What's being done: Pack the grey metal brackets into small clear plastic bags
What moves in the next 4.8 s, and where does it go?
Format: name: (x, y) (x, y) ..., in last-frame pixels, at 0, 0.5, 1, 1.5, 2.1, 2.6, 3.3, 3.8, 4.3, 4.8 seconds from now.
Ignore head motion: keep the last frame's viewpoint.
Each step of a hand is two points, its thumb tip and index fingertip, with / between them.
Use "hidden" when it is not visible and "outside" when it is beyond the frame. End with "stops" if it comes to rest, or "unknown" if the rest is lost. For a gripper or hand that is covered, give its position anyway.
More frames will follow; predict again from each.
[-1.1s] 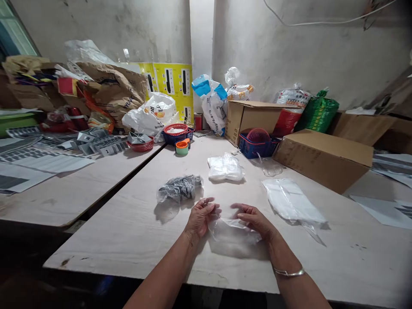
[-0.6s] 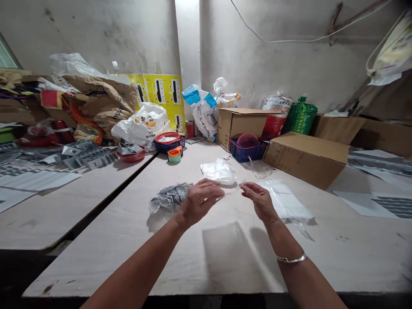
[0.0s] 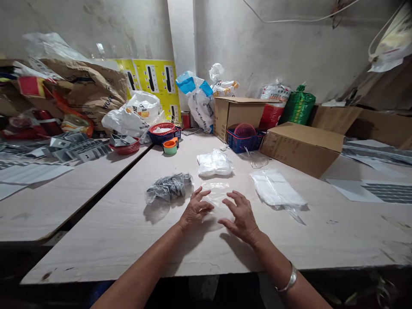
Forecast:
left hand: (210, 208)/(213, 208) (204, 207)/(201, 212) (211, 205)/(203, 212) (210, 213)/(202, 212) (200, 212)/(202, 212) (203, 215)/(206, 209) (201, 213)/(204, 213) (201, 217)/(205, 216) stops
right hand: (221, 217)/(224, 201) (218, 208)/(218, 211) (212, 213)/(218, 214) (216, 207)/(219, 210) (230, 210)/(227, 205) (228, 211)/(228, 207) (234, 212)/(229, 206) (231, 213)/(230, 210) stops

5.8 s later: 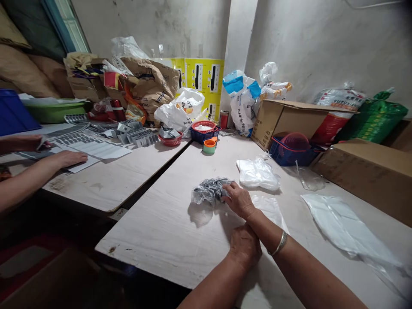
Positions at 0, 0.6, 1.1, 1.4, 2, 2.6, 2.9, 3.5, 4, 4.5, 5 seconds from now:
right hand: (225, 197)/(223, 188) (225, 198)/(223, 189) (215, 195)/(216, 188) (215, 196)/(215, 189) (223, 197)/(223, 191) (277, 231)/(271, 226) (279, 228)/(274, 228) (279, 227)/(275, 230) stops

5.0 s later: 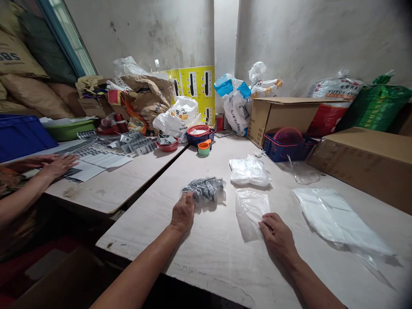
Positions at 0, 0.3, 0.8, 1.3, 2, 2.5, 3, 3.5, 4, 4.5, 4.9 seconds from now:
grey metal bracket: hidden hidden hidden hidden hidden (133, 172) (133, 172) (133, 172) (136, 170) (155, 184) (244, 251)
left hand: (191, 203)/(193, 194) (189, 202)/(191, 196) (189, 201)/(194, 202) (186, 201)/(187, 187) (188, 195)/(186, 187) (191, 193)/(189, 186) (191, 195)/(187, 177) (149, 187)/(138, 180) (145, 175)/(141, 177) (153, 192)/(149, 193) (240, 249)/(236, 262)
right hand: (262, 222)/(262, 227) (262, 223)/(261, 227) (262, 222)/(262, 227) (262, 223)/(261, 227) (262, 223)/(260, 226) (261, 222)/(261, 227) (261, 223)/(260, 227) (262, 230)/(262, 227) (258, 225)/(258, 224) (260, 218)/(260, 222) (253, 227)/(251, 227)

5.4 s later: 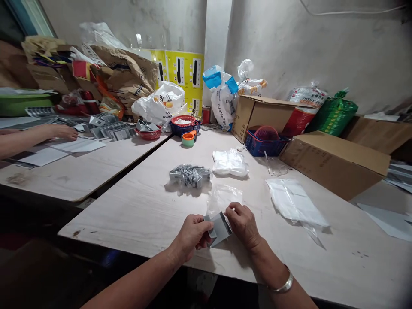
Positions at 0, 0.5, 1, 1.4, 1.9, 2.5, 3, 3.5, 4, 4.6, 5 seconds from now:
small clear plastic bag: (225, 203) (224, 199) (228, 199) (232, 204) (233, 210) (233, 216) (222, 219) (214, 222) (215, 226) (224, 228) (218, 221)
grey metal bracket: (218, 228) (208, 223) (211, 223) (212, 224) (206, 224) (212, 222) (224, 226) (221, 225) (221, 225) (225, 230) (218, 225)
left hand: (214, 223)/(210, 230) (207, 215)/(204, 224) (214, 221)/(212, 231) (219, 226)/(218, 236) (214, 223)/(215, 234) (224, 223)/(223, 231) (212, 220)/(212, 210) (208, 220)/(209, 227) (216, 224)/(206, 225) (219, 234)/(217, 230) (216, 222)/(208, 225)
right hand: (229, 212)/(227, 212) (231, 219)/(223, 212) (232, 216)/(226, 210) (233, 217)/(228, 209) (226, 227)/(219, 221) (218, 236)/(218, 238) (230, 227)/(230, 232) (227, 225)/(228, 230) (228, 226)/(231, 229) (231, 233)/(235, 238) (232, 236)/(232, 228)

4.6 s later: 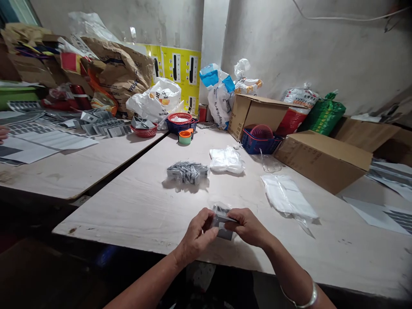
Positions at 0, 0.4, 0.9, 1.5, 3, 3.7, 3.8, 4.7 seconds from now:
small clear plastic bag: (222, 221) (216, 215) (217, 207) (222, 219) (218, 212) (221, 212) (220, 212) (216, 209)
grey metal bracket: (223, 221) (216, 217) (215, 207) (222, 219) (217, 213) (221, 212) (220, 211) (216, 210)
left hand: (218, 226)/(216, 223) (214, 216)/(206, 219) (213, 213)/(207, 218) (218, 214)/(212, 216) (209, 198)/(208, 201) (220, 225)/(224, 224) (219, 224)/(223, 224) (212, 215)/(219, 208)
right hand: (229, 225)/(233, 230) (230, 228)/(230, 221) (231, 220)/(235, 219) (234, 213)/(229, 214) (234, 209)/(233, 205) (228, 232)/(223, 217) (230, 227)/(223, 219) (225, 218)/(215, 206)

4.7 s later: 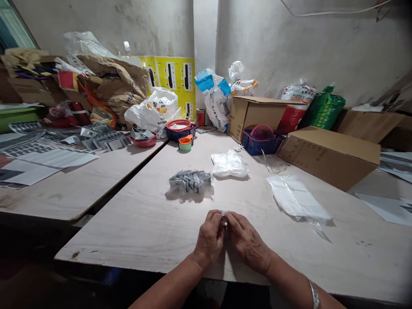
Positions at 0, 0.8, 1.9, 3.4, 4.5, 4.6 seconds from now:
small clear plastic bag: hidden hidden hidden (280, 197) (234, 205) (236, 205)
left hand: (220, 227)/(227, 218) (223, 237)/(229, 220) (190, 176)/(188, 173) (242, 217)/(241, 221) (227, 203)/(222, 208) (225, 206)/(221, 209)
right hand: (234, 230)/(222, 217) (229, 218)/(226, 223) unknown

